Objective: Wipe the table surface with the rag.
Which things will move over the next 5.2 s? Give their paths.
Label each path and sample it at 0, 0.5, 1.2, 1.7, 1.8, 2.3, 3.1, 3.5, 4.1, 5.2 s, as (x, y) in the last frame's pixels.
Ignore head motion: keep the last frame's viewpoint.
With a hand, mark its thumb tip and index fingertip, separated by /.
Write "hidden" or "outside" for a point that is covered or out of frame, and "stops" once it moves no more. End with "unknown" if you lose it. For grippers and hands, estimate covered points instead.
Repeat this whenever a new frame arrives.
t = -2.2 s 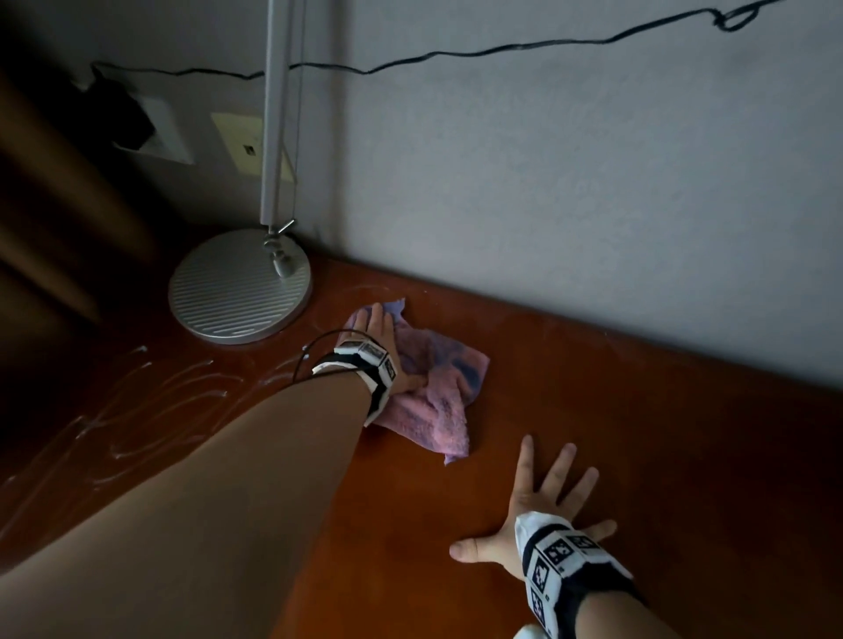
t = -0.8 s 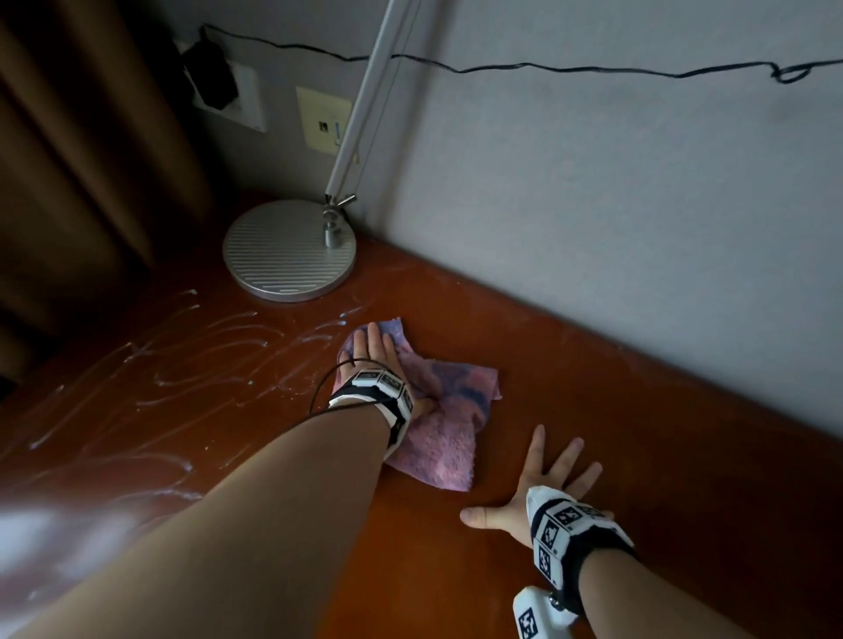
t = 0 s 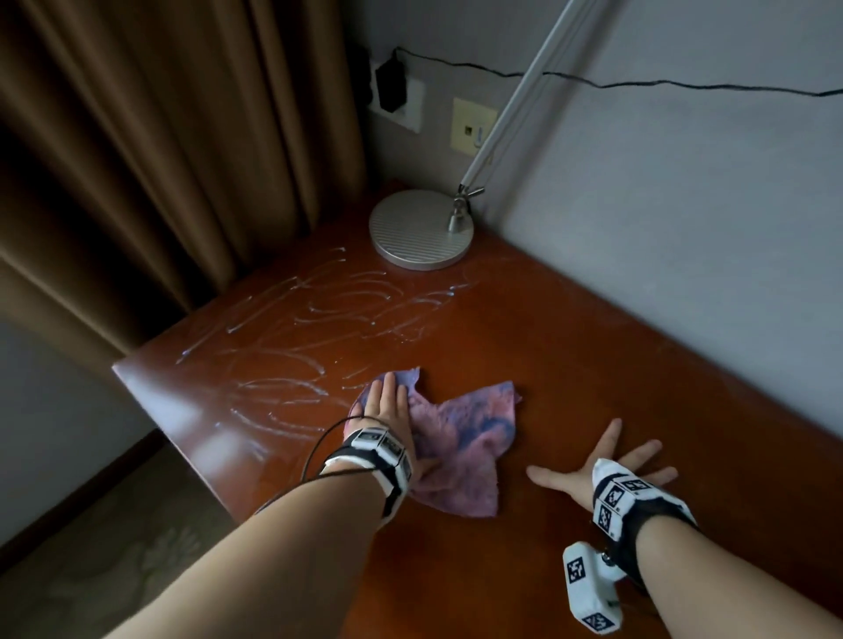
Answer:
pink and purple rag: (439, 441) (421, 456) (451, 474) (375, 464) (373, 463) (368, 480) (333, 472) (323, 461) (302, 436) (289, 439)
left hand: (441, 459)/(403, 378) (415, 468)/(372, 394) (459, 475)/(422, 404) (359, 454)/(326, 396) (354, 457)/(314, 401) (362, 476)/(308, 414) (321, 460)/(268, 412) (311, 447)/(255, 409) (285, 417)/(232, 386) (279, 425)/(227, 385)
right hand: (516, 466)/(620, 422) (516, 472)/(616, 424) (514, 468)/(616, 424) (513, 474)/(615, 426) (514, 474)/(616, 428) (513, 478)/(612, 431) (394, 459)/(492, 400) stops

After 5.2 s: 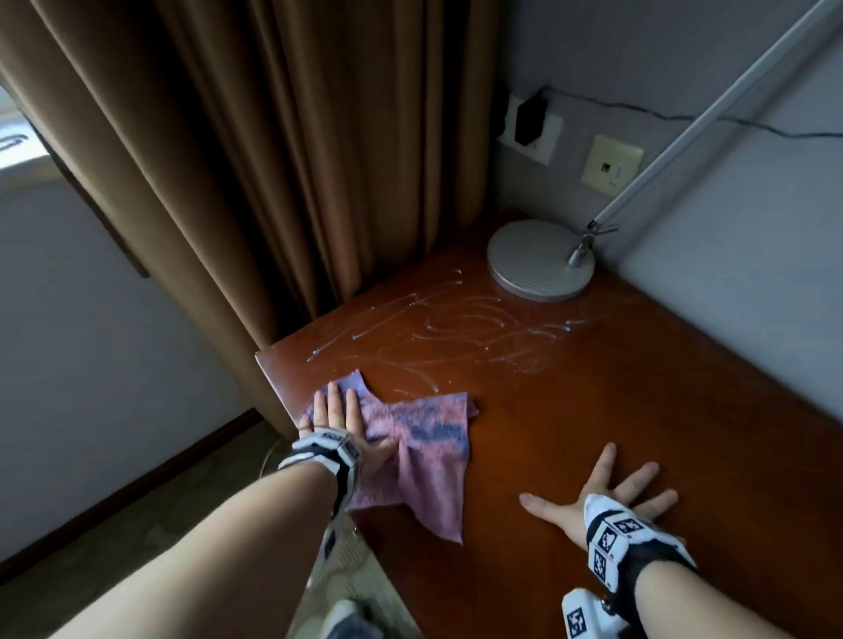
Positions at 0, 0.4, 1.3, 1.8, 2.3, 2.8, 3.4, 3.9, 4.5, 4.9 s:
pink and purple rag: (398, 448) (380, 446) (350, 401) (342, 390) (375, 408) (418, 430) (457, 447) (480, 438) (500, 429) (515, 424)
left hand: (392, 433)/(346, 387) (373, 434)/(335, 382) (341, 404)/(328, 381) (339, 392)/(324, 355) (370, 410)/(357, 378) (428, 421)/(418, 358) (468, 453)/(467, 386) (480, 435)/(494, 382) (509, 426)/(519, 370) (512, 428)/(523, 373)
right hand: (507, 491)/(613, 449) (507, 492)/(611, 447) (476, 441)/(583, 451) (478, 436)/(588, 452) (481, 437)/(588, 449) (482, 442)/(588, 449) (471, 463)/(581, 453) (520, 423)/(574, 438) unknown

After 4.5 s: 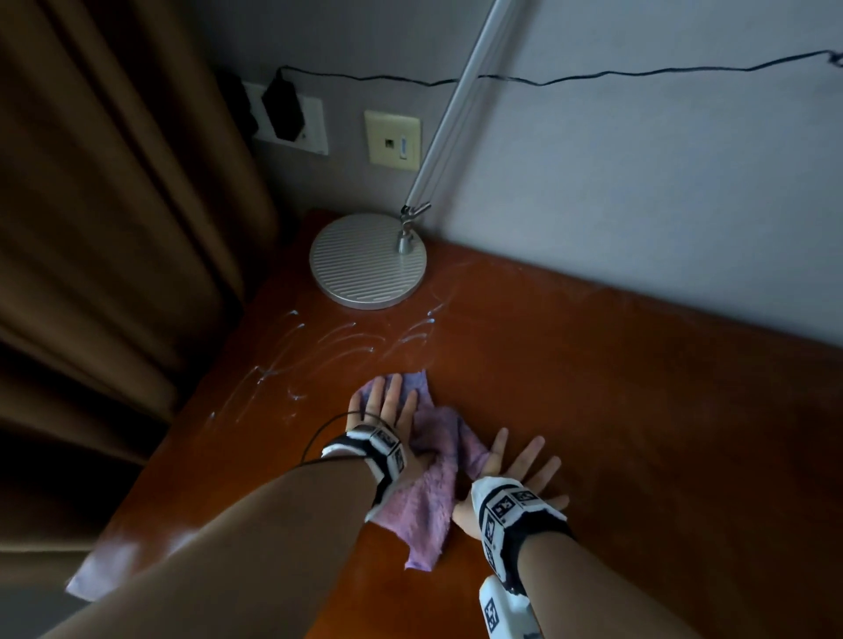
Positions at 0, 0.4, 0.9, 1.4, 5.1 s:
pink and purple rag: (424, 458) (436, 448) (442, 436) (451, 426) hidden
left hand: (431, 452)/(411, 388) (436, 455)/(417, 391) (449, 442)/(424, 380) (449, 435)/(430, 374) unknown

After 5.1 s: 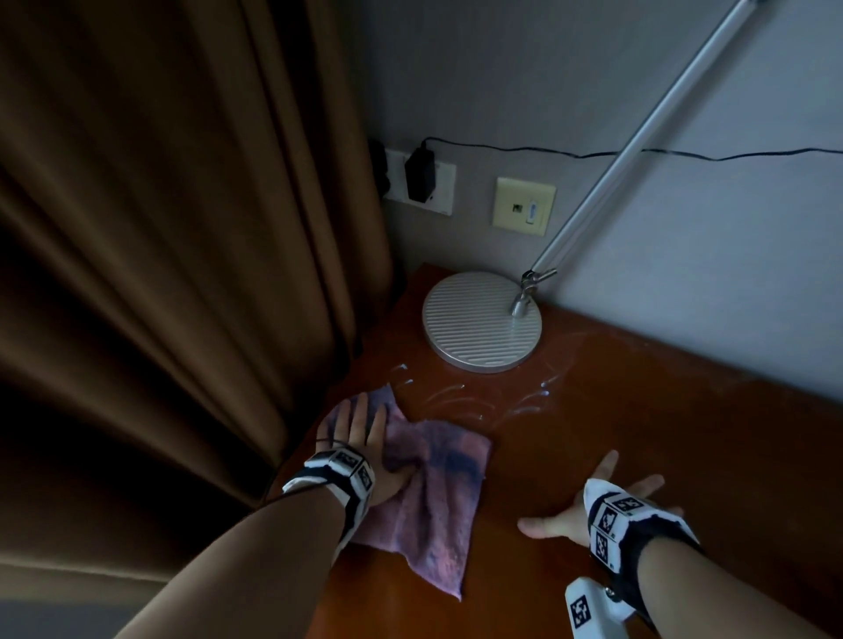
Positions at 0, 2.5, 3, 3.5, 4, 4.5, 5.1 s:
pink and purple rag: hidden (451, 435) (473, 440) (505, 453) (535, 458) (571, 442) (600, 435)

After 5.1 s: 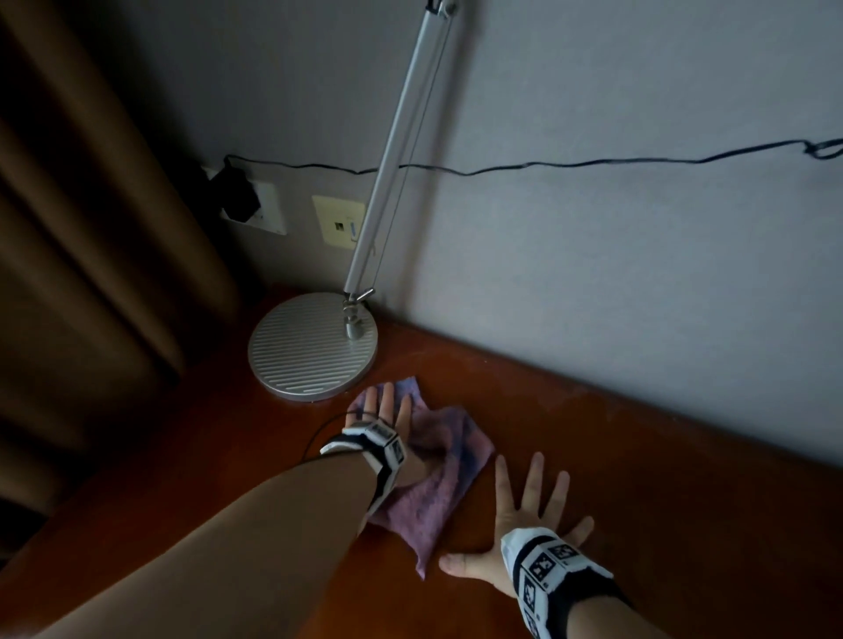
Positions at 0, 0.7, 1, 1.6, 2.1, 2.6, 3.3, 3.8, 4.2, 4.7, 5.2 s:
pink and purple rag: (425, 461) (436, 441) (448, 412) (514, 441) (572, 477) (657, 507) (825, 536) (655, 468) (550, 457) outside (296, 544)
left hand: (435, 455)/(404, 388) (449, 439)/(420, 371) (453, 414)/(434, 379) (534, 442)/(513, 388) (589, 473)/(569, 402) (683, 511)/(660, 430) outside/(813, 475) (660, 465)/(621, 396) (552, 451)/(514, 386) outside/(310, 556) (292, 526)/(252, 465)
right hand: (435, 567)/(503, 458) (433, 567)/(501, 459) (440, 570)/(502, 459) (445, 573)/(492, 485) outside/(706, 546) outside/(799, 583) outside/(779, 583) outside/(795, 582) outside/(798, 584) outside/(779, 565) (337, 549)/(418, 447)

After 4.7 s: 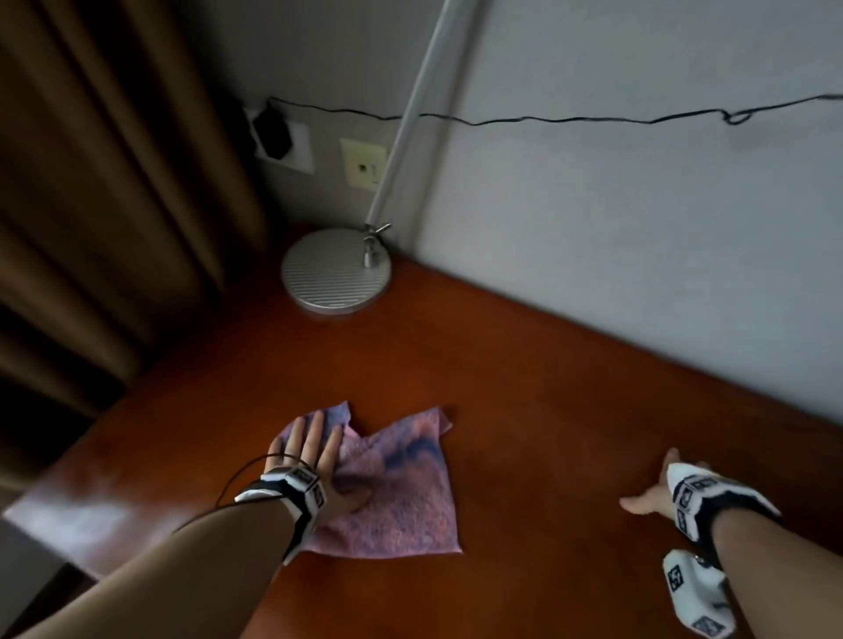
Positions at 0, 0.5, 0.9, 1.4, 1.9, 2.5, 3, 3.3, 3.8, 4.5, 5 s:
pink and purple rag: (375, 485) (325, 416) (311, 370) (358, 389) (284, 330) (262, 358) (181, 508) (201, 541) (270, 555) (360, 574) (418, 599)
left hand: (371, 486)/(337, 422) (323, 402)/(290, 358) (307, 356)/(279, 314) (359, 384)/(359, 335) (274, 313)/(266, 279) (253, 353)/(233, 312) (179, 532)/(158, 491) (201, 560)/(154, 498) (286, 566)/(262, 473) (383, 571)/(349, 487) (441, 587)/(378, 515)
right hand: (607, 487)/(689, 444) (359, 415)/(423, 352) (358, 393)/(427, 347) (361, 398)/(426, 348) (359, 398)/(425, 347) (360, 400)/(423, 348) (327, 600)/(383, 502) outside/(388, 634) outside/(435, 613) outside outside

